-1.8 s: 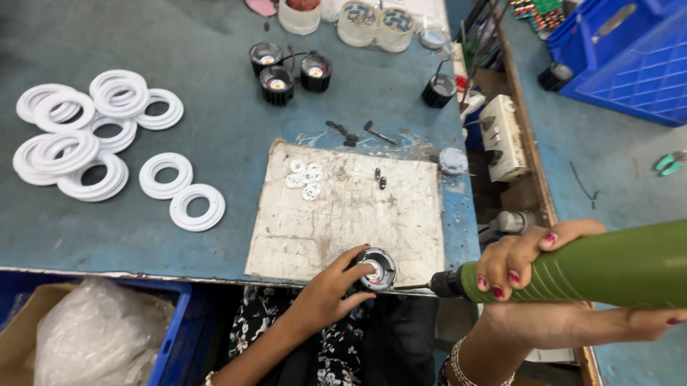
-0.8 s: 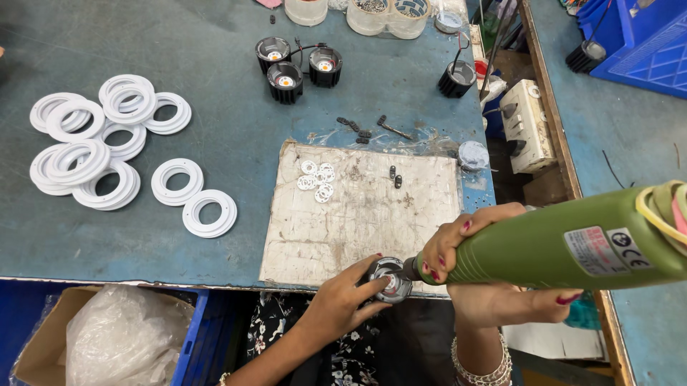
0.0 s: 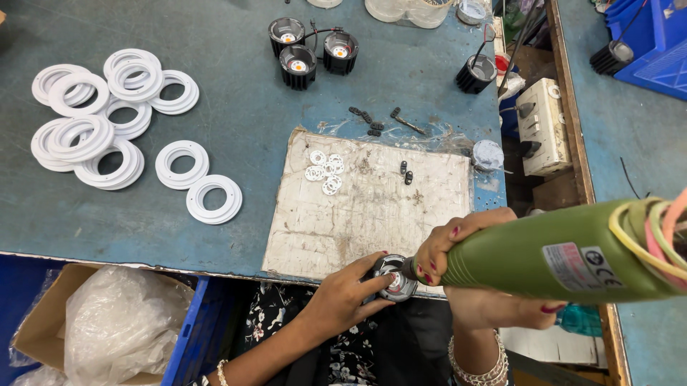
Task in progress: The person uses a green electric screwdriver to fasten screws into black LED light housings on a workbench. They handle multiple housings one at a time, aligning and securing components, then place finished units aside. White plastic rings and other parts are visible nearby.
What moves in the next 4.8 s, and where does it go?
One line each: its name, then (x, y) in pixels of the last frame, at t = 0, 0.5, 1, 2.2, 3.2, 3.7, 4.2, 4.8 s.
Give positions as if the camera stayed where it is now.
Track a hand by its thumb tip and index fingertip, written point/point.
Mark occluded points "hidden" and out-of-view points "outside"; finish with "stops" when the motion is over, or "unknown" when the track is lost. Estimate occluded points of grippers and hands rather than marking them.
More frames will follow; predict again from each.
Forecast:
green electric screwdriver: (542, 255) (533, 243) (511, 239) (548, 265) (499, 299) (557, 301) (535, 275) (512, 269)
right hand: (570, 311)/(467, 236) (567, 304)/(467, 230) (552, 276)/(452, 224) (622, 323)/(498, 245) (453, 273)/(475, 264) (489, 259)/(512, 255) (474, 246)/(497, 236) (469, 242)/(498, 233)

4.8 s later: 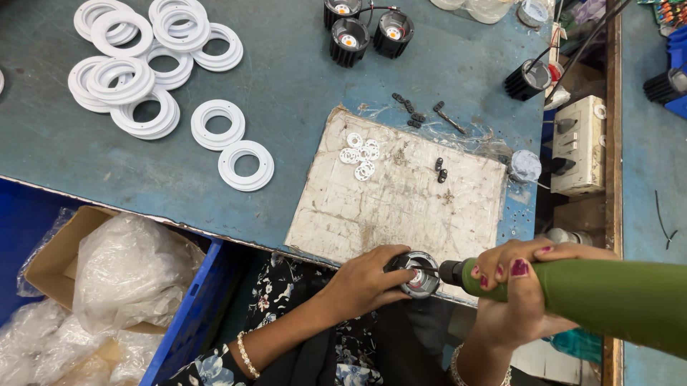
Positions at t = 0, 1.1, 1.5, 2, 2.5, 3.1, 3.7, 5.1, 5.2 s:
green electric screwdriver: (601, 296) outside outside outside outside outside outside (682, 269) (679, 264)
black finned LED housing with wire: (415, 274) (413, 272) (406, 271) (397, 260) (410, 252) (415, 256) (407, 256) stops
left hand: (406, 298)/(411, 272) (406, 301)/(409, 267) (400, 300)/(403, 267) (408, 271)/(394, 256) (401, 272)/(411, 225) (413, 284)/(420, 229) (402, 282)/(411, 232) (404, 281)/(406, 229) (403, 281)/(407, 228)
right hand: (522, 255)/(558, 253) (677, 250)/(683, 254) (632, 258)/(649, 252) (474, 305)/(514, 277) (404, 274)/(428, 248) (441, 251)/(442, 231) outside outside/(596, 215) outside/(600, 213)

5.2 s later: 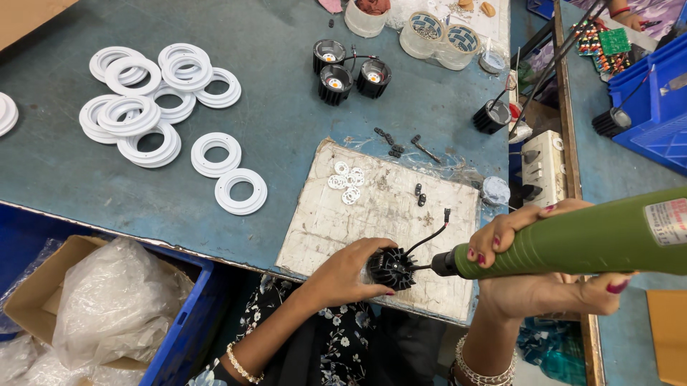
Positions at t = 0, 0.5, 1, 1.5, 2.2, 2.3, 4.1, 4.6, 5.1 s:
green electric screwdriver: (585, 238) (565, 236) (574, 236) (594, 240) (558, 241) (560, 242) hidden hidden hidden
right hand: (623, 307)/(549, 217) (497, 219)/(520, 217) (502, 212)/(526, 211) (516, 211)/(538, 207) (484, 215)/(508, 209) (484, 216)/(510, 209) (318, 227)/(322, 211) (359, 212)/(359, 201) (382, 188)/(377, 181)

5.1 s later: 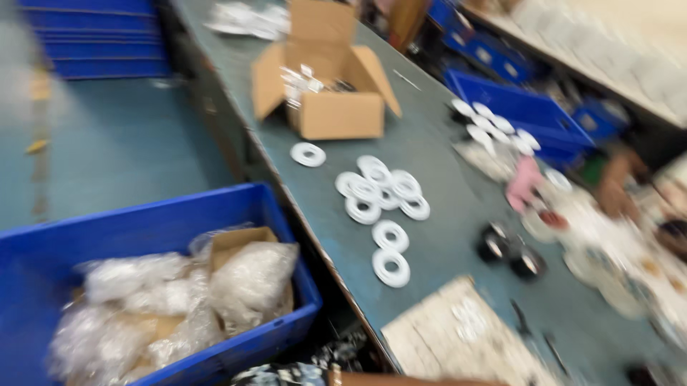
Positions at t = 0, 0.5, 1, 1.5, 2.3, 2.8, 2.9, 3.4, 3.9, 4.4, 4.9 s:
right hand: (498, 353)/(495, 346) outside outside outside outside outside outside outside outside outside outside

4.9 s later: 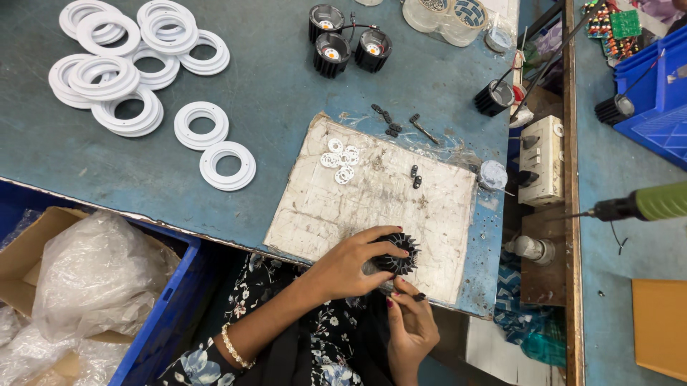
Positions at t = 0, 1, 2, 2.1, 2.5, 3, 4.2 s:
left hand: (388, 278)/(404, 257) (391, 281)/(404, 257) (391, 281)/(392, 234) (391, 283)/(393, 235) (395, 276)/(401, 228) (397, 265)/(392, 232) (399, 277)/(402, 226)
right hand: (392, 302)/(396, 293) (384, 295)/(387, 287) (416, 275)/(414, 266) (415, 274)/(412, 265) (414, 264)/(414, 258) (418, 249)/(420, 243) (416, 259)/(418, 251)

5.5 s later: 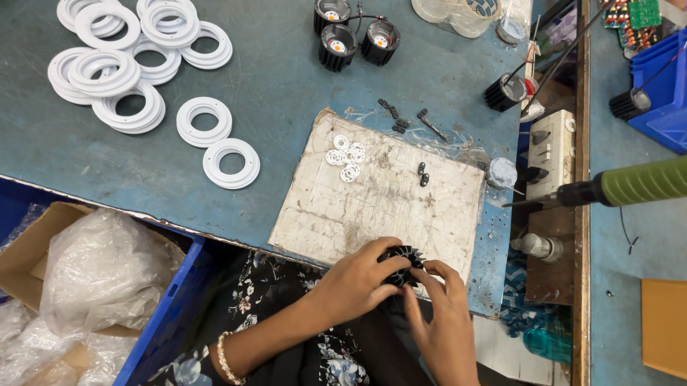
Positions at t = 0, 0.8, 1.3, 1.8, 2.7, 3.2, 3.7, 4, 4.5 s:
left hand: (397, 295)/(406, 263) (406, 261)/(410, 256) (406, 270)/(408, 269) (409, 271)/(412, 268) (407, 261)/(411, 255) (404, 251)/(407, 252) (405, 267)/(409, 268) (403, 259)/(405, 259) (399, 251)/(401, 251)
right hand: (407, 292)/(416, 270) (399, 289)/(418, 267) (401, 290)/(425, 256) (402, 289)/(425, 255) (404, 282)/(425, 252) (422, 265)/(424, 243) (441, 195)/(438, 187) (434, 208)/(435, 198) (426, 196)/(431, 193)

